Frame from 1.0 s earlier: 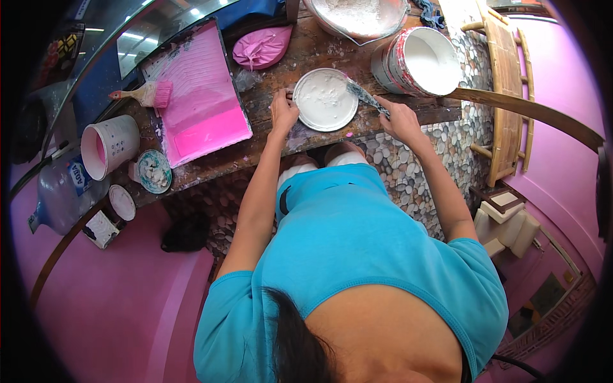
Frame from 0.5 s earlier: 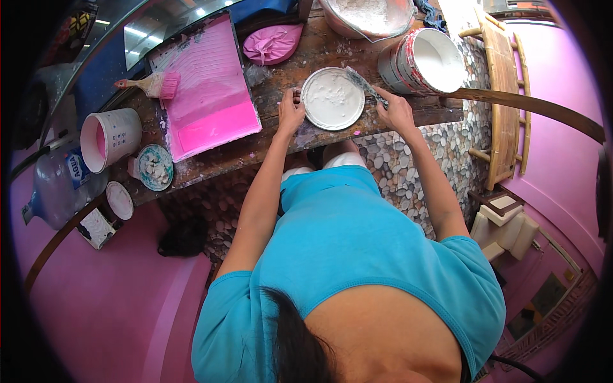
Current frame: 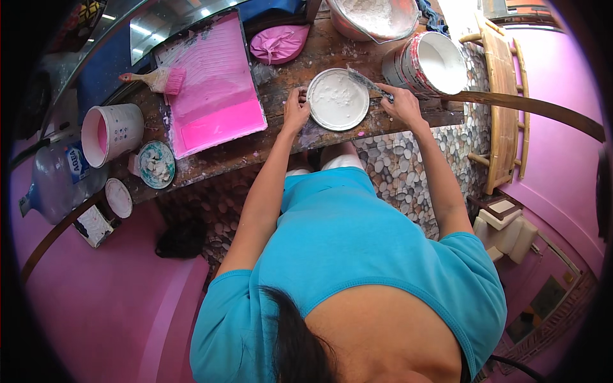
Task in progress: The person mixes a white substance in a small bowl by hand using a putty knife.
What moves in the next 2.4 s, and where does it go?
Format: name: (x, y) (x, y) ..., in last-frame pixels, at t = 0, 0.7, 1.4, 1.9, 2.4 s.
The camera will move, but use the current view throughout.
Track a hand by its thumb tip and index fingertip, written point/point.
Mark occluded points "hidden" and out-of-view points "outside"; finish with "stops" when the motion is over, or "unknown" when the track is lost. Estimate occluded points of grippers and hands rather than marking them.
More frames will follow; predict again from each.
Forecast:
putty knife: (371, 85) (338, 83) (344, 78) (332, 92) (330, 100)
right hand: (384, 99)/(377, 84) (360, 89)/(346, 81) (352, 85)/(352, 83) (344, 99)/(341, 93) (342, 108)/(339, 101)

